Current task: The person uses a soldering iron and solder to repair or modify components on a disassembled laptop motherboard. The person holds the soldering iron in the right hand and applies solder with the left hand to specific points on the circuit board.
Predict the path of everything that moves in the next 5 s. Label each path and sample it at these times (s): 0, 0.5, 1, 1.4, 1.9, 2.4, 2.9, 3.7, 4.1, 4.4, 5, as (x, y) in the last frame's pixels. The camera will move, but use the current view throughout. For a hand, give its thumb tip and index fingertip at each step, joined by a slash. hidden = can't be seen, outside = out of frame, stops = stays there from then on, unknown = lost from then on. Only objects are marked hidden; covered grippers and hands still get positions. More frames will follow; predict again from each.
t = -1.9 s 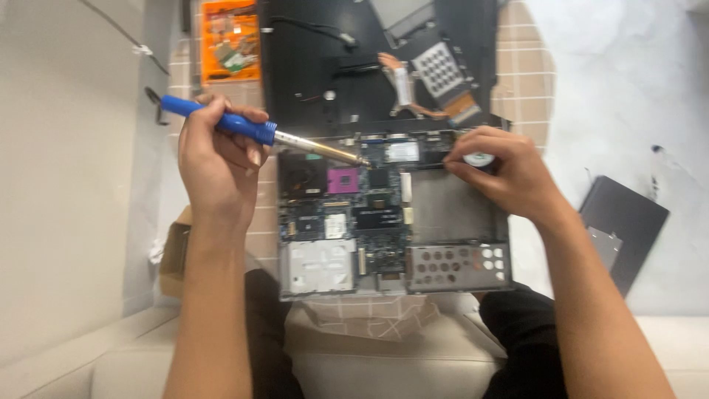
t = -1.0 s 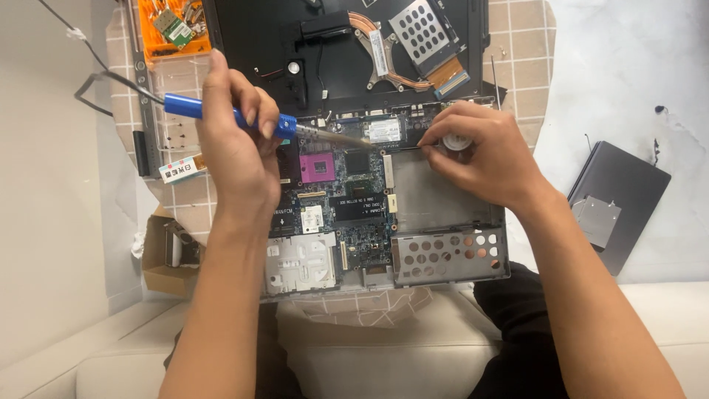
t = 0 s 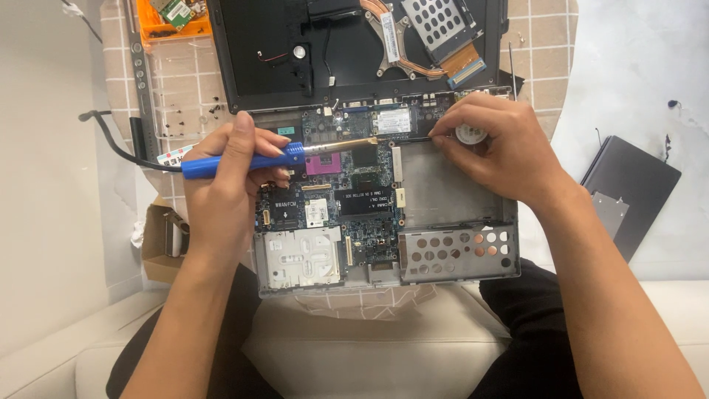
blue-handled soldering iron: (289, 154) (298, 152) (307, 154) (309, 156) (311, 157) (316, 155) (323, 156) (325, 155) (323, 153) (325, 155) (328, 156)
left hand: (246, 121)/(279, 152) (259, 117)/(289, 150) (277, 124)/(300, 158) (282, 126)/(302, 158) (283, 126)/(305, 157) (293, 129)/(311, 157) (304, 133)/(320, 156) (304, 131)/(320, 154) (300, 129)/(318, 157) (304, 129)/(321, 157) (310, 135)/(324, 161)
right hand: (438, 137)/(435, 139) (440, 139)/(442, 140) (436, 140)/(443, 143) (438, 142)/(450, 146) (429, 140)/(449, 144) (429, 141)/(451, 148) stops

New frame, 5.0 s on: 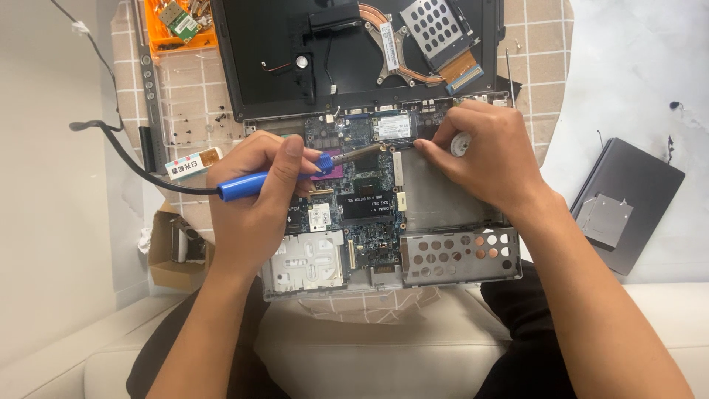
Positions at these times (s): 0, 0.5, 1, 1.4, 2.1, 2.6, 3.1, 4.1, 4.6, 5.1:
left hand: (300, 145)/(316, 169) (289, 138)/(308, 164) (288, 135)/(308, 166) (293, 137)/(311, 166) (299, 142)/(316, 167) (309, 149)/(323, 169) (303, 145)/(321, 167) stops

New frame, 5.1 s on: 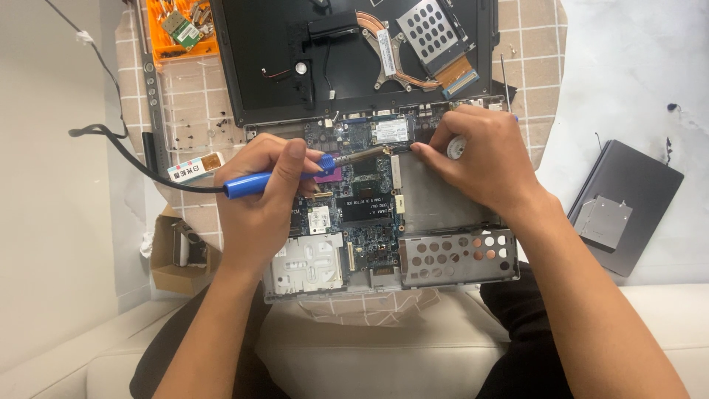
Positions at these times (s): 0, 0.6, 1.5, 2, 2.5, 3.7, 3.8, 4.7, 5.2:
blue-handled soldering iron: (322, 166) (323, 165) (327, 155) (334, 132) (334, 132) (340, 143) (341, 143) (346, 143) (347, 144)
tube of solder wire: (456, 147) (456, 146) (461, 144) (454, 132) (461, 129) stops
left hand: (302, 148)/(317, 168) (303, 144)/(317, 165) (309, 128)/(323, 158) (327, 91)/(331, 130) (315, 89)/(324, 134) (325, 110)/(332, 150) (330, 111)/(334, 150) (341, 112)/(343, 151) (343, 113)/(345, 152)
right hand: (415, 147)/(440, 153) (416, 147)/(441, 153) (419, 144)/(443, 149) (417, 134)/(432, 134) (424, 133)/(439, 130) stops

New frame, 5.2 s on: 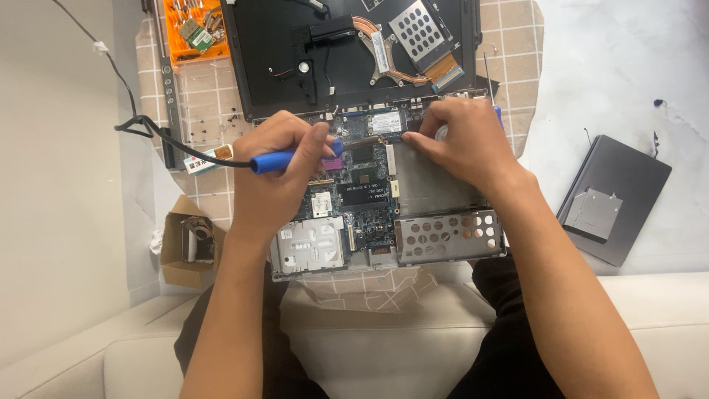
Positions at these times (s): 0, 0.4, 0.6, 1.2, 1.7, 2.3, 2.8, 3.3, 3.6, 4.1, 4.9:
left hand: (327, 123)/(331, 157) (321, 118)/(328, 155) (325, 122)/(330, 157) (328, 123)/(332, 158) (310, 118)/(323, 155) (323, 121)/(330, 157) (332, 122)/(334, 159) stops

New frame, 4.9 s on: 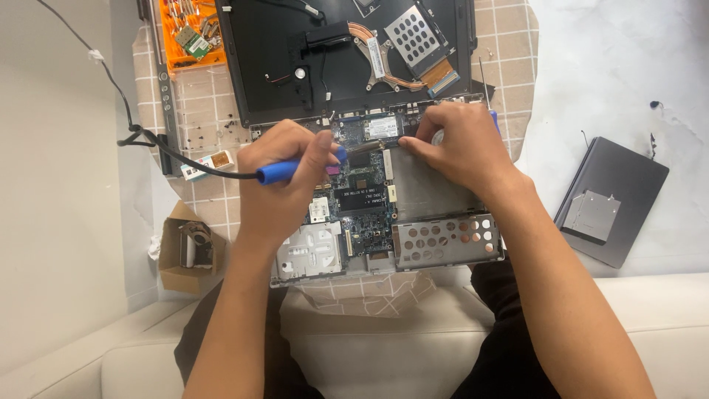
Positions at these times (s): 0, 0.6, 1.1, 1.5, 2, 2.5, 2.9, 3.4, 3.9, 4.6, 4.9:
left hand: (331, 130)/(334, 163) (339, 136)/(339, 166) (335, 129)/(336, 161) (332, 127)/(335, 157) (332, 122)/(338, 159) (331, 121)/(335, 156) (334, 121)/(338, 156) (333, 119)/(337, 154) (312, 124)/(318, 160) (319, 125)/(327, 162) (318, 126)/(325, 162)

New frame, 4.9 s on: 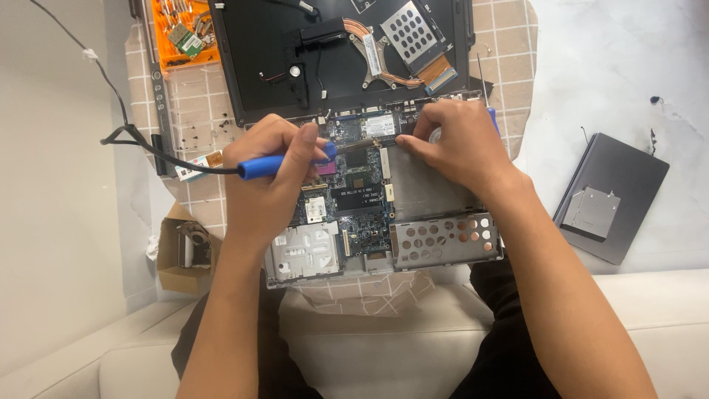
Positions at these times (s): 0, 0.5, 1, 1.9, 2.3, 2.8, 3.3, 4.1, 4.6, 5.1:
blue-handled soldering iron: (325, 152) (321, 154) (327, 158) (328, 156) (327, 156) (324, 156) (324, 156) (322, 153) (95, 182) (102, 179)
left hand: (313, 124)/(321, 160) (307, 124)/(314, 159) (316, 128)/(321, 162) (319, 129)/(325, 163) (318, 130)/(323, 163) (311, 129)/(317, 163) (312, 128)/(319, 162) (311, 122)/(320, 160) outside/(60, 185) outside/(93, 177)

